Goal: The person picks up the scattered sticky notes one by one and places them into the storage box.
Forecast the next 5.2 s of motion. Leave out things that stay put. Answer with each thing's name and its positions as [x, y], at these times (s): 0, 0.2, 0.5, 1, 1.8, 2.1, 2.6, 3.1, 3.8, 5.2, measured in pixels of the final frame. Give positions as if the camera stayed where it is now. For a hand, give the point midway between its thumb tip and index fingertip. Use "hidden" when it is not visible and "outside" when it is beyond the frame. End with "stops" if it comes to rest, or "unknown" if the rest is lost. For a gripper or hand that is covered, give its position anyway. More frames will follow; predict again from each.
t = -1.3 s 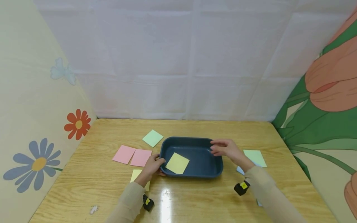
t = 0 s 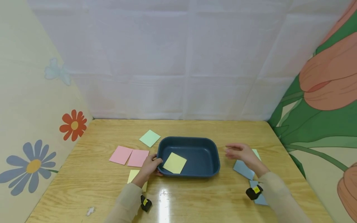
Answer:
right hand: [229, 149] [232, 149] [237, 150] [243, 153] [256, 158] [260, 160] [263, 164] [260, 166] stops

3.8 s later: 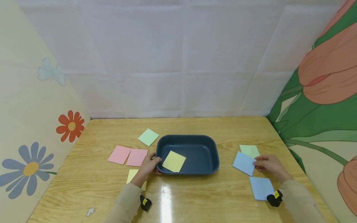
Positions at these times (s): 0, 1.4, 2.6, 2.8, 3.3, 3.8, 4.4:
blue sticky note: [244, 164] [245, 163] [244, 163] [244, 163] [242, 162] [242, 160] [241, 156]
right hand: [258, 164] [259, 164] [257, 162] [256, 162] [254, 159] [253, 157] [252, 153]

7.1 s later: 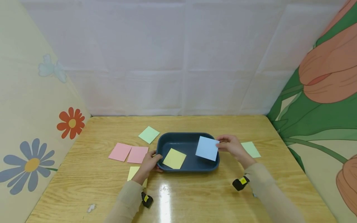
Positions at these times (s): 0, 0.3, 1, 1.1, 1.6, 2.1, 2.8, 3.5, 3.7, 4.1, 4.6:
blue sticky note: [207, 149] [204, 150] [200, 155] [200, 156] [196, 157] stops
right hand: [218, 143] [215, 144] [208, 148] [207, 149] [207, 144] [211, 141] [219, 141] [230, 141] [232, 142] [239, 142] [245, 142]

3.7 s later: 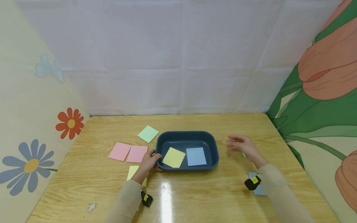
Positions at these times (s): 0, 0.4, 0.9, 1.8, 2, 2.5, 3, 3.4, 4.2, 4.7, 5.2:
green sticky note: [244, 154] [244, 154] [244, 154] [244, 154] [244, 154] [244, 154] [244, 154] [244, 154] [247, 147] stops
right hand: [232, 140] [239, 140] [245, 140] [253, 143] [255, 144] [259, 146] [262, 147] [260, 149] [260, 155] [258, 154] [259, 152]

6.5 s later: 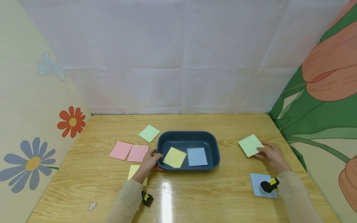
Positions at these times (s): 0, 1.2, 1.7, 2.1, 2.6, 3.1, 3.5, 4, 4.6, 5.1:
green sticky note: [251, 146] [249, 142] [246, 139] [242, 137] [236, 137] [226, 137] [222, 137] [217, 137] [210, 139] [203, 142]
right hand: [262, 147] [259, 141] [257, 139] [253, 137] [246, 137] [236, 136] [232, 135] [227, 135] [218, 136] [212, 138]

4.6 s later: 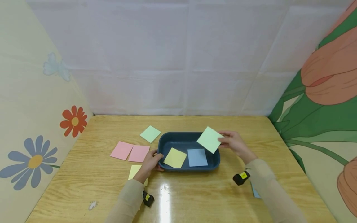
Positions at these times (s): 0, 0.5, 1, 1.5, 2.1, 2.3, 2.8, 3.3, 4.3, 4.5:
green sticky note: [210, 140] [204, 143] [198, 147] [195, 151] [191, 153] stops
right hand: [218, 137] [213, 139] [206, 143] [201, 147] [199, 148] [201, 147] [204, 140] [207, 142] [218, 145] [221, 146]

